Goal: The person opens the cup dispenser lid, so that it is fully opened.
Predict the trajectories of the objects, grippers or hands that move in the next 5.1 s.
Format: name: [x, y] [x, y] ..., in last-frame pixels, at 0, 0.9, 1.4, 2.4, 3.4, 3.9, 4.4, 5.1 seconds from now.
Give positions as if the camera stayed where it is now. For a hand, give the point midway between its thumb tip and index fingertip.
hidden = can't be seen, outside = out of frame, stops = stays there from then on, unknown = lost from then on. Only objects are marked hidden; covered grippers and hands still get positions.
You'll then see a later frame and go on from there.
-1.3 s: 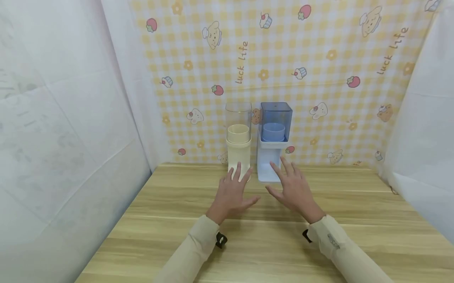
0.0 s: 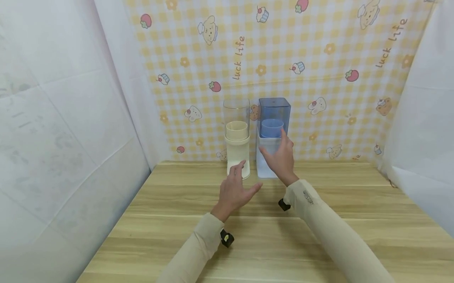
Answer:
translucent blue dispenser lid: [274, 117] [274, 117] [273, 117] [274, 117] [276, 123] [277, 129] [277, 135] [277, 149]
pale blue cup dispenser body: [270, 149] [270, 149] [268, 150] [269, 152] [270, 157] [270, 163] [271, 171] [271, 188]
right hand: [269, 137] [271, 119] [270, 117] [272, 119] [279, 127] [284, 134] [287, 141] [291, 154]

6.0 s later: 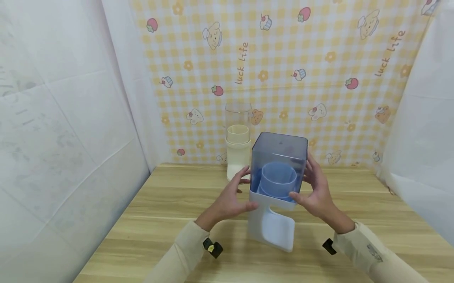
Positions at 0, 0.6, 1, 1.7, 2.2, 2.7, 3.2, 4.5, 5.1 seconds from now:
left hand: [252, 183] [257, 186] [259, 187] stops
right hand: [295, 172] [295, 176] [297, 175] [293, 164] [292, 164] [291, 164] [291, 165] [293, 161] [293, 161]

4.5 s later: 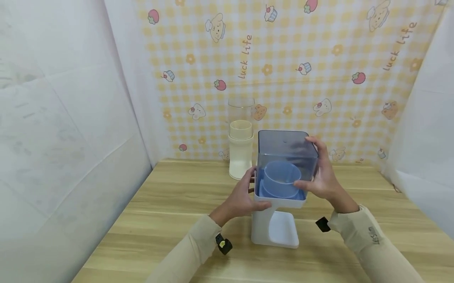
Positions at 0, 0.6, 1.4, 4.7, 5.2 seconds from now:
translucent blue dispenser lid: [286, 163] [286, 163] [289, 158] [349, 199] [351, 204]
left hand: [264, 184] [265, 184] [265, 186] [254, 180] [251, 179]
right hand: [298, 158] [298, 158] [303, 153] [375, 197] [378, 202]

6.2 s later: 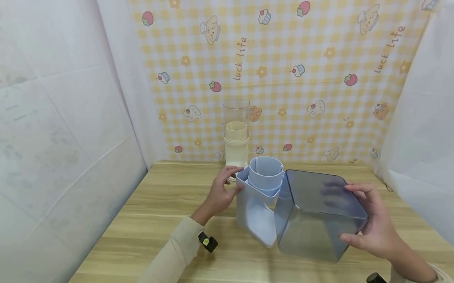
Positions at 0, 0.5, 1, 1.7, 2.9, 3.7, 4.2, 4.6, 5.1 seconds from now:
translucent blue dispenser lid: [320, 214] [312, 215] [306, 218] [301, 215] [287, 224] [286, 225] [284, 225] [285, 221] [284, 218]
pale blue cup dispenser body: [260, 200] [259, 198] [260, 196] [260, 192] [265, 184] [268, 179] [270, 177] [271, 175] [272, 173]
left hand: [242, 178] [239, 179] [239, 177] [249, 178] [255, 175] [258, 171] [259, 168] [260, 165] [262, 163]
right hand: [341, 211] [334, 213] [325, 215] [317, 212] [302, 222] [300, 222] [298, 220] [298, 216] [297, 214]

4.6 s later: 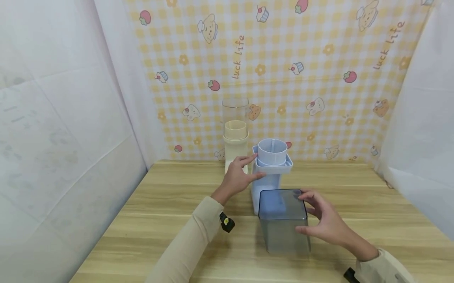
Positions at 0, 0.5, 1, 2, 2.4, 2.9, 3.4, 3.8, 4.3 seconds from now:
translucent blue dispenser lid: [284, 219] [283, 216] [283, 214] [282, 210] [281, 207] [281, 205] [280, 205] stops
pale blue cup dispenser body: [270, 174] [271, 171] [271, 168] [272, 163] [272, 161] [272, 159] [272, 156] [272, 154] [271, 151]
left hand: [259, 164] [261, 161] [262, 158] [262, 152] [262, 151] [262, 149] [263, 147] [263, 144] [262, 141]
right hand: [297, 214] [297, 212] [296, 209] [295, 206] [293, 206] [292, 205] [292, 203] stops

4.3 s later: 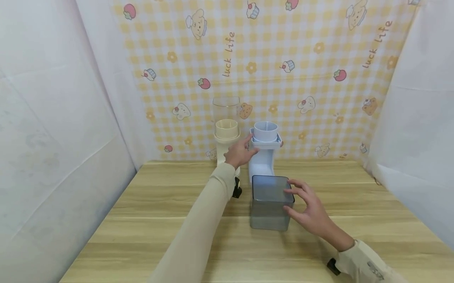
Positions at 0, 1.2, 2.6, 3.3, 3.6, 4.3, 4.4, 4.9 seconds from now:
translucent blue dispenser lid: [271, 202] [269, 192] [268, 183] stops
left hand: [254, 140] [253, 137] [240, 177] [233, 181] [232, 182] [224, 177] stops
right hand: [283, 201] [280, 191] [279, 179] [279, 178] [280, 178] [267, 160] [263, 156] [243, 133]

